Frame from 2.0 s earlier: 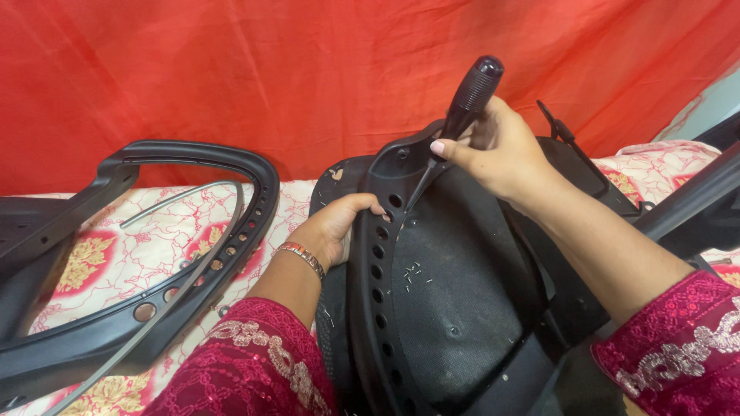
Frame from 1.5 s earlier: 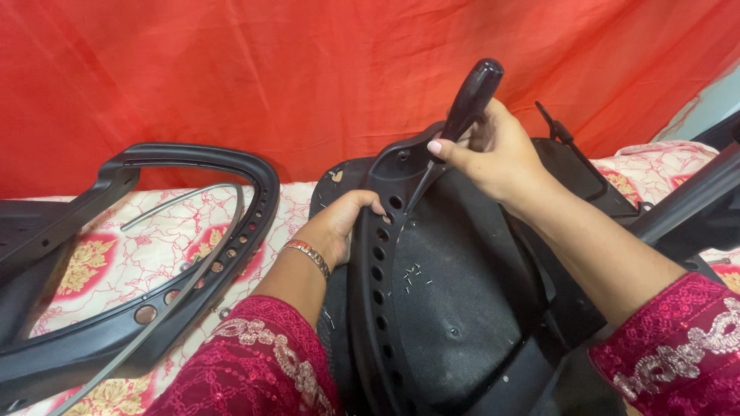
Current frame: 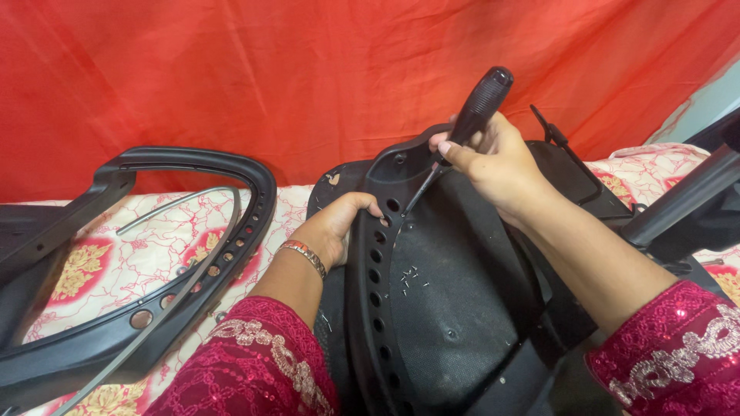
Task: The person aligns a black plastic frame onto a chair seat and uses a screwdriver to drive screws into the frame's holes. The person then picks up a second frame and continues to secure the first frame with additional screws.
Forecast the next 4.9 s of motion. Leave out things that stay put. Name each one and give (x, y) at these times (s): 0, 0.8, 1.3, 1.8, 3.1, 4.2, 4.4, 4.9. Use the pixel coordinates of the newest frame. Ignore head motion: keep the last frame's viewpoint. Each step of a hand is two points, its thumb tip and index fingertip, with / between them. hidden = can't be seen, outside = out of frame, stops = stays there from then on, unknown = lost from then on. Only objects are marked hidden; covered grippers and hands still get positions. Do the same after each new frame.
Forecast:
black-handled screwdriver: (457, 139) (456, 136) (448, 132) (458, 136) (462, 141) (494, 184) stops
small metal screw: (404, 216) (403, 216) (403, 216) (404, 217) (402, 216) (411, 251) stops
left hand: (379, 210)/(383, 216) (379, 212)/(383, 216) (380, 211)/(383, 216) (380, 212)/(382, 216) (378, 211)/(384, 216) (373, 205)/(354, 187) (377, 213)/(357, 187) (416, 261)/(406, 254)
right hand: (445, 143)/(451, 122) (438, 145)/(452, 131) (434, 143)/(445, 124) (446, 144)/(450, 123) (448, 145)/(456, 121) (487, 179)/(495, 164) stops

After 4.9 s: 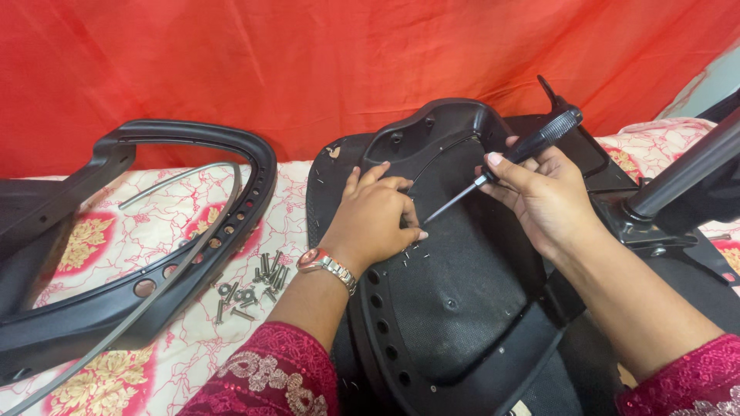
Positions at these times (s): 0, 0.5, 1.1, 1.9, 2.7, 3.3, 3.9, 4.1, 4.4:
black-handled screwdriver: (504, 163) (519, 158) (558, 130) (512, 127) (471, 90) (429, 79) (432, 79) (437, 74) (430, 77)
black plastic armrest frame with holes: (375, 231) (378, 231) (382, 229) (349, 247) (349, 253) (344, 257) stops
left hand: (421, 240)/(411, 232) (427, 260)/(417, 229) (408, 168)/(374, 116) (384, 136)/(348, 156) (390, 147)/(389, 164) (375, 146)/(384, 159) (378, 153)/(383, 168) stops
right hand: (499, 156)/(508, 143) (513, 151)/(523, 143) (548, 119)/(568, 122) (510, 115)/(521, 118) (455, 93)/(491, 57) (421, 102)/(432, 56) (416, 94)/(428, 66) (416, 77)/(435, 44) (419, 91)/(439, 61)

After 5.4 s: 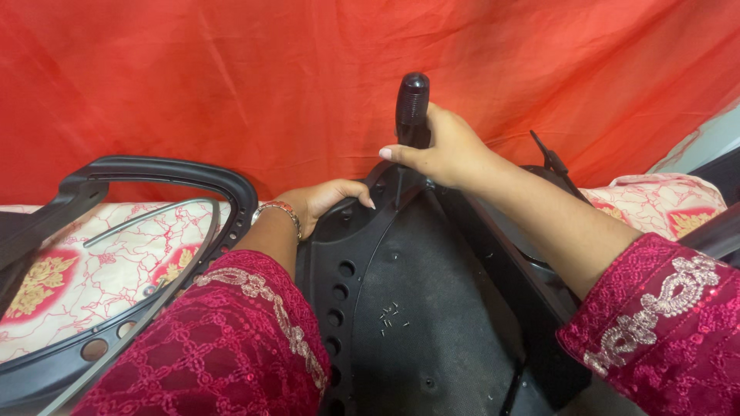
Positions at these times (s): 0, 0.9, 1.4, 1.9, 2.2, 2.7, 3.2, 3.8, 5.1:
black-handled screwdriver: (407, 140) (405, 138) (414, 136) (419, 137) (419, 136) (418, 139) (427, 141) (429, 138) (423, 136)
right hand: (387, 157)/(407, 134) (391, 151)/(409, 129) (399, 148)/(413, 123) (399, 144)/(420, 118) (406, 143)/(421, 106) (408, 146)/(427, 109) (415, 149)/(426, 114) (418, 147)/(422, 119) (411, 145)/(415, 118)

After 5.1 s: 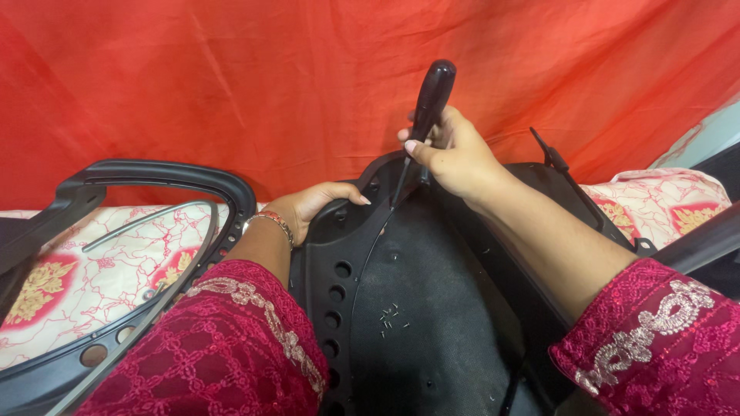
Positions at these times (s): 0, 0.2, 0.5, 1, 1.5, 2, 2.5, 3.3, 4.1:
black-handled screwdriver: (419, 134) (423, 136) (424, 134) (420, 136) (420, 132) (463, 148) (467, 177) (447, 182) (456, 179)
black plastic armrest frame with holes: (334, 305) (334, 307) (335, 306) (335, 305) (334, 304) (328, 294) (345, 333) stops
small metal screw: (392, 209) (393, 210) (394, 210) (393, 208) (391, 206) (390, 211) (397, 241) (396, 256) hidden
left hand: (363, 200)/(375, 213) (362, 200)/(372, 210) (362, 201)/(371, 210) (364, 199)/(377, 215) (364, 198)/(377, 214) (356, 187)/(365, 201) (384, 225)/(374, 207) (396, 261)/(387, 258) (394, 277)/(387, 273)
right hand: (406, 143)/(411, 115) (405, 145)/(417, 122) (407, 142)/(411, 118) (404, 148)/(415, 125) (404, 142)/(415, 114) (453, 149)/(463, 135) (464, 170)/(468, 171) (445, 179)/(449, 178) (456, 170)/(454, 171)

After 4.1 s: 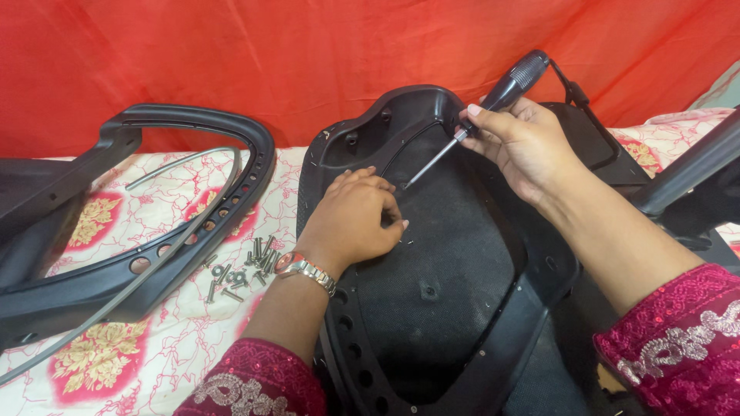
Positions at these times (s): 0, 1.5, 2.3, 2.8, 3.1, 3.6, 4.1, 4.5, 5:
black-handled screwdriver: (476, 119) (511, 110) (484, 59) (457, 49) (468, 48) (468, 51) (468, 49) (456, 48) (454, 50)
black plastic armrest frame with holes: (347, 280) (318, 245) (320, 178) stops
left hand: (401, 226)/(394, 221) (372, 130)/(351, 93) (408, 162)/(404, 106) stops
right hand: (478, 108)/(476, 109) (506, 96)/(519, 105) (466, 60)/(494, 34) (449, 62)/(456, 31) (446, 38)/(462, 37) (452, 52)/(477, 22) (452, 51)/(474, 29) (446, 54)/(466, 23) (443, 62)/(470, 34)

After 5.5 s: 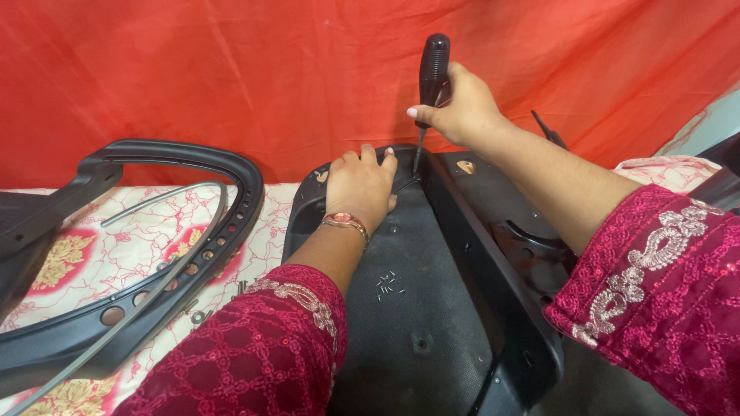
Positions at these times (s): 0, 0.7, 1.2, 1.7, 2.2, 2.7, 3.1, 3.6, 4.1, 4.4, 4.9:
black-handled screwdriver: (427, 104) (423, 103) (442, 101) (449, 104) (447, 106) (431, 100) (420, 99) (436, 99) stops
black plastic armrest frame with holes: (306, 222) (306, 222) (306, 222) (307, 222) (305, 223) (306, 241) stops
left hand: (390, 201)/(387, 152) (391, 203)/(388, 151) (391, 202)/(388, 152) (391, 204)/(387, 153) (391, 203)/(391, 154) (392, 193)/(399, 177) stops
right hand: (416, 114)/(437, 87) (410, 108)/(423, 79) (431, 108)/(452, 72) (433, 104)/(454, 80) (436, 110)/(453, 78) (421, 100)/(438, 79) (413, 103)/(428, 81) (427, 105)/(447, 79) (424, 96)/(446, 72) (422, 105)/(441, 88) (422, 109)/(437, 86)

